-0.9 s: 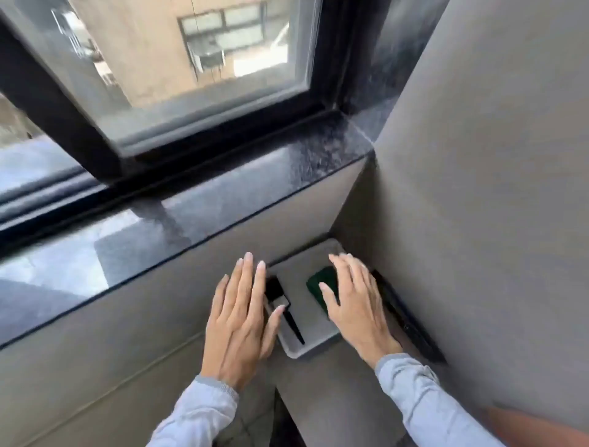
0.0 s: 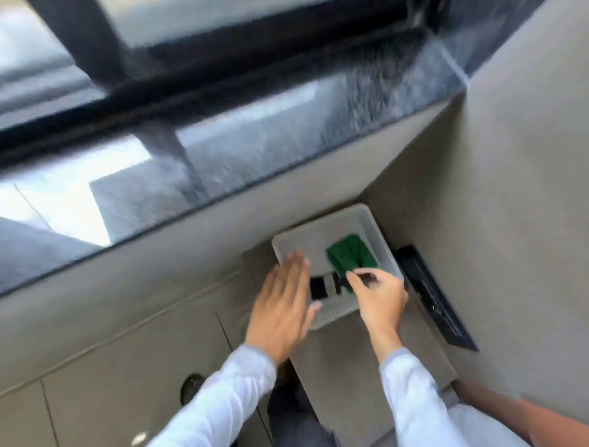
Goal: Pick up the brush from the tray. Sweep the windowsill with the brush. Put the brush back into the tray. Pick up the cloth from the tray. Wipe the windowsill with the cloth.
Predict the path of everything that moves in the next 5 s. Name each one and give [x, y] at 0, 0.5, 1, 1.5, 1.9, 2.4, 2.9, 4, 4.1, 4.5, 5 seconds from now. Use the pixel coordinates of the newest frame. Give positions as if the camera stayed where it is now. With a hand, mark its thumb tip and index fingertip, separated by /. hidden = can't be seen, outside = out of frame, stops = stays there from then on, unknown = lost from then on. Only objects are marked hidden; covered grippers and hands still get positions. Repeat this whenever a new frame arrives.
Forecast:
black paintbrush: [339, 284] hidden outside outside hidden [315, 294] [302, 269] [294, 271] stops
green cloth: [352, 255] [352, 255] [352, 255] [352, 255] [352, 255] [352, 255] [352, 255] [298, 292] [212, 301] outside outside
left hand: [315, 300]/[300, 262] outside outside outside outside [295, 307]/[274, 278] [294, 287]/[276, 262] [229, 318]/[193, 262] [92, 321]/[5, 250] outside outside

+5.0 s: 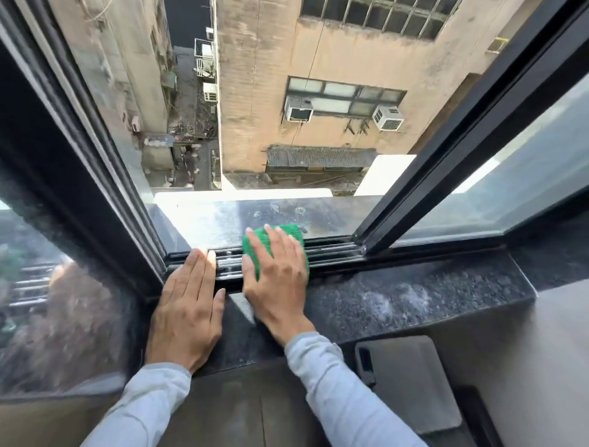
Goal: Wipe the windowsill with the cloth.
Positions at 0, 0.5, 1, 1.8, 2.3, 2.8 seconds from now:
green cloth: [272, 247] [290, 249] [434, 307] [366, 297] [306, 308] [480, 289]
left hand: [218, 289]/[206, 257] [219, 288]/[206, 258] [248, 316]/[230, 278] [239, 312]/[225, 279] [239, 310]/[228, 275] [330, 312]/[310, 270]
right hand: [249, 257]/[252, 230] [265, 265]/[273, 235] [452, 311]/[434, 281] [373, 316]/[363, 286] [288, 336]/[293, 297] [473, 307]/[475, 281]

